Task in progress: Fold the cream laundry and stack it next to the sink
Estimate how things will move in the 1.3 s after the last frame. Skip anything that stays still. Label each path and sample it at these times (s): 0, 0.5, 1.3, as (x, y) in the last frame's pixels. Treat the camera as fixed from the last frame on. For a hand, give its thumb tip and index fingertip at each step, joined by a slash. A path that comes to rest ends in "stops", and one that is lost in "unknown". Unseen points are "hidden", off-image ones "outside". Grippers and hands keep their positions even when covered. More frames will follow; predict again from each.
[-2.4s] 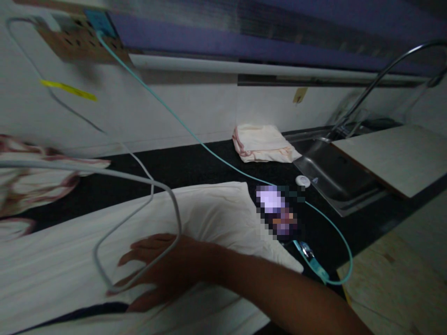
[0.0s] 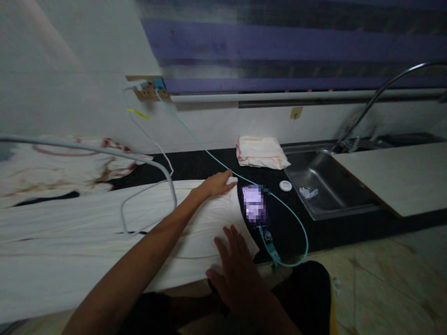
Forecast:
cream trousers: (108, 247) (89, 261) (98, 261)
left hand: (236, 183)/(232, 180) (240, 197)/(232, 197) (237, 245)/(241, 240)
right hand: (210, 275)/(215, 243) (207, 267)/(214, 240) (241, 275)/(230, 266)

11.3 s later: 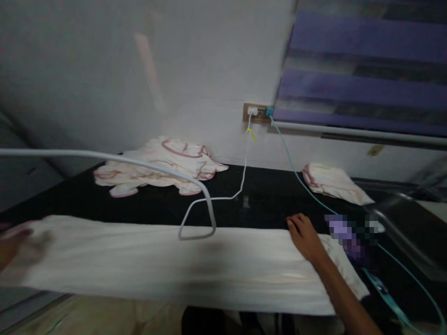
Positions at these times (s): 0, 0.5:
cream trousers: (189, 265) (190, 253)

